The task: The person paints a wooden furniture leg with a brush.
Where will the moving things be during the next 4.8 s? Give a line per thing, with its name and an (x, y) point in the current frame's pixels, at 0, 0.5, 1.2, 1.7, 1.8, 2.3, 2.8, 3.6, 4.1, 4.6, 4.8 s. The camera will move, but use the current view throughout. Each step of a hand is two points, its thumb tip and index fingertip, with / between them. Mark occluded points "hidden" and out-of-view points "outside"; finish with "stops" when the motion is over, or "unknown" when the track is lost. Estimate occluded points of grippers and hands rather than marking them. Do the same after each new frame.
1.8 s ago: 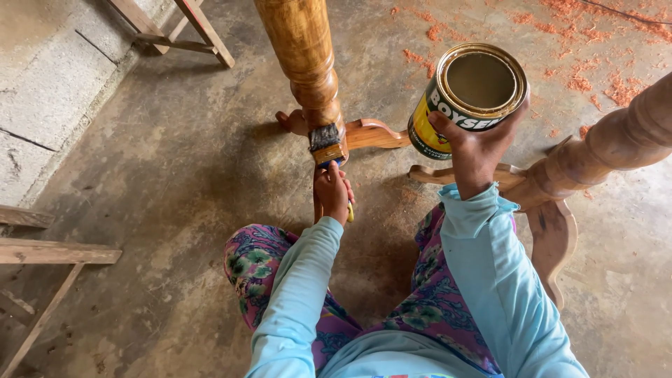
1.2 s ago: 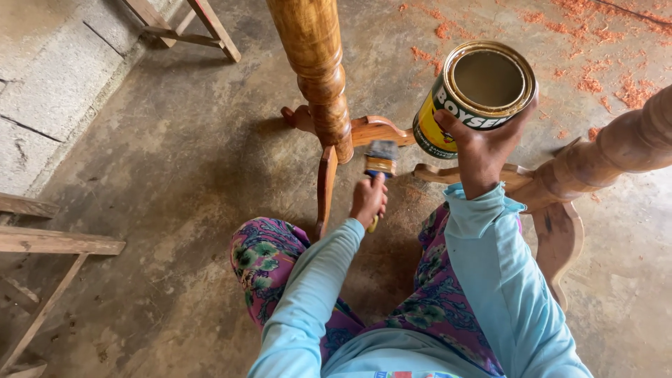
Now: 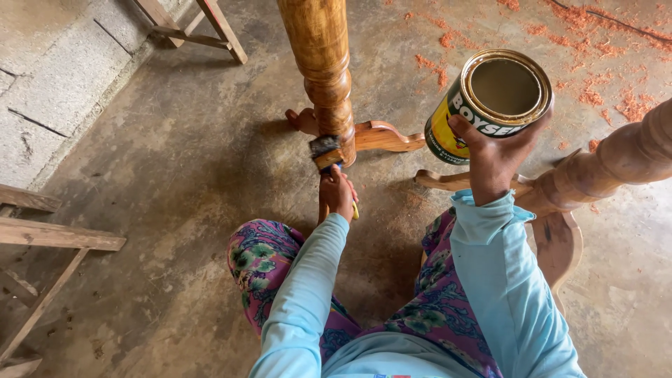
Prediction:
paintbrush with blue and yellow handle: (330, 162) (360, 170) (342, 166) (329, 159) (317, 157) (340, 147) (335, 143) (349, 122) (324, 120) (279, 128) (308, 123)
left hand: (332, 164)/(343, 176) (362, 172)/(366, 190) (346, 167)/(353, 181) (333, 161)/(345, 171) (325, 159)/(339, 168) (346, 152)/(357, 166) (340, 148)/(348, 162) (351, 132)/(357, 146) (326, 130)/(335, 147) (286, 134)/(304, 146) (310, 133)/(326, 147)

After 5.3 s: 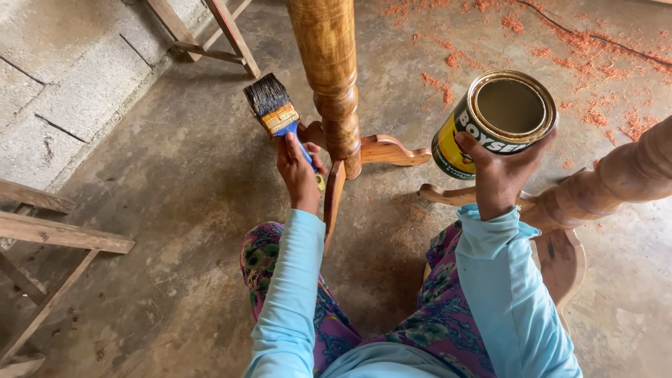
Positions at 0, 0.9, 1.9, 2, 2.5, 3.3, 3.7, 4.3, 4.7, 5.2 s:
paintbrush with blue and yellow handle: (281, 121) hidden hidden hidden (237, 108) (303, 121) (287, 125) (278, 129) (331, 118) (285, 140)
open Boysen varnish can: (495, 124) (515, 121) (501, 121) (500, 119) (480, 118) (460, 121) (467, 120) (468, 120) (465, 121) (471, 119)
glossy turned wooden pedestal leg with three feet: (335, 98) (338, 91) (289, 89) stops
left hand: (290, 135)/(300, 128) (342, 1)/outside (261, 28)/(247, 15) (253, 25)/(236, 10) (249, 122)/(210, 125) (310, 134)/(326, 143) (298, 134)/(314, 144) (286, 137)/(302, 143) (335, 130)/(347, 145) (295, 146)/(310, 154)
right hand: (459, 137)/(527, 112) (474, 135)/(558, 109) (462, 143)/(539, 112) (461, 143)/(538, 112) (448, 139)/(516, 104) (431, 141)/(493, 106) (437, 142)/(500, 106) stops

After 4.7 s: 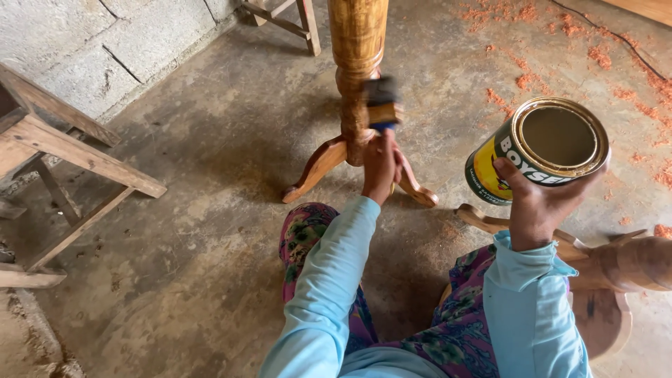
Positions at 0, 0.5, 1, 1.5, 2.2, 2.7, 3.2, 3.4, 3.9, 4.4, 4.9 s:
paintbrush with blue and yellow handle: (384, 117) (332, 130) (373, 148) (349, 127) (320, 97) (316, 96) (314, 97) (312, 102) (323, 107) (315, 106) (309, 66)
open Boysen varnish can: (538, 150) (545, 150) (543, 150) (545, 149) (552, 152) (550, 147) (550, 146) (547, 146) (546, 145) (543, 147) (539, 147)
left hand: (386, 129)/(394, 147) (341, 137)/(353, 148) (378, 154)/(384, 168) (360, 141)/(369, 148) (339, 82)/(339, 93) (332, 89)/(347, 101) (339, 92)/(340, 95) (338, 94)/(341, 94) (346, 95)/(352, 100) (341, 96)/(342, 97) (343, 65)/(332, 55)
right hand: (500, 165)/(583, 141) (505, 166)/(588, 142) (505, 166)/(591, 142) (506, 166)/(593, 140) (512, 168)/(603, 144) (511, 167)/(600, 141) (508, 164)/(596, 139) (508, 165)/(594, 140) (505, 165)/(593, 138) (502, 166)/(587, 140) (500, 167)/(584, 141)

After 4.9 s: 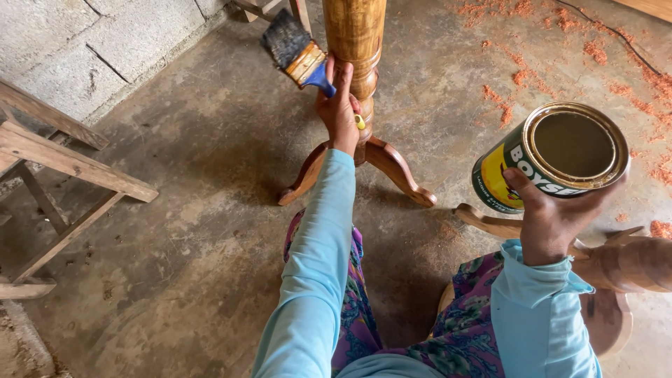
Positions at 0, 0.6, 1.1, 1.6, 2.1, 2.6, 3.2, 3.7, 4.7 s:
paintbrush with blue and yellow handle: (309, 67) (335, 68) (379, 79) (375, 84) (372, 117) (382, 73) (370, 103) (377, 105) (374, 126)
left hand: (344, 67)/(332, 55) (369, 70)/(364, 71) (391, 95)/(392, 92) (377, 102)/(390, 113) (376, 121)/(391, 128) (387, 99)/(405, 106) (378, 118)/(391, 124) (385, 118)/(397, 127) (383, 134)/(392, 141)

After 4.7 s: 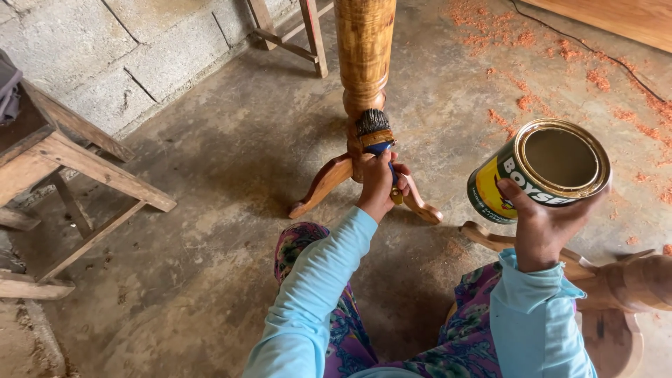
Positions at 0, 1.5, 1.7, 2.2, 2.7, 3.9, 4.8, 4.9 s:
paintbrush with blue and yellow handle: (378, 142) (368, 164) (373, 146) (377, 146) (374, 158) (378, 157) (390, 164) (381, 157)
left hand: (386, 150)/(394, 156) (381, 163)/(386, 168) (386, 155)/(394, 161) (387, 156)/(396, 159) (387, 162)/(394, 167) (392, 159)/(399, 163) (402, 166)/(407, 171) (395, 159)/(399, 164)

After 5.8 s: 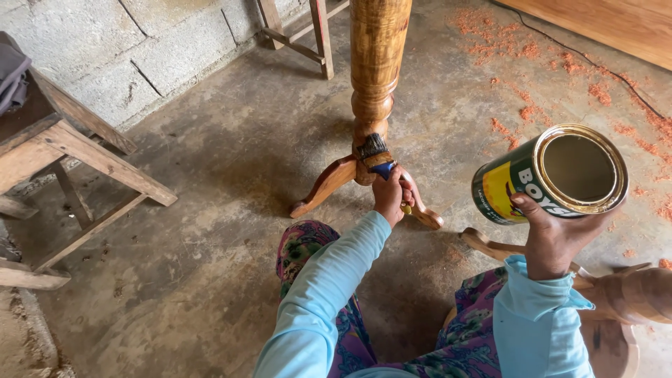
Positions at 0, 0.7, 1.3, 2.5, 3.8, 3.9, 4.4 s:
paintbrush with blue and yellow handle: (380, 163) (373, 161) (385, 159) (369, 159) (355, 171) (370, 178) (375, 179)
left hand: (397, 168)/(399, 174) (390, 166)/(397, 177) (402, 164)/(403, 169) (385, 159)/(389, 164) (371, 173)/(376, 181) (389, 181)/(393, 188) (388, 184)/(387, 188)
right hand: (515, 195)/(601, 173) (513, 192)/(581, 169) (521, 192)/(594, 168) (520, 190)/(596, 170) (518, 192)/(591, 170) (518, 191)/(592, 168) (515, 190)/(591, 163)

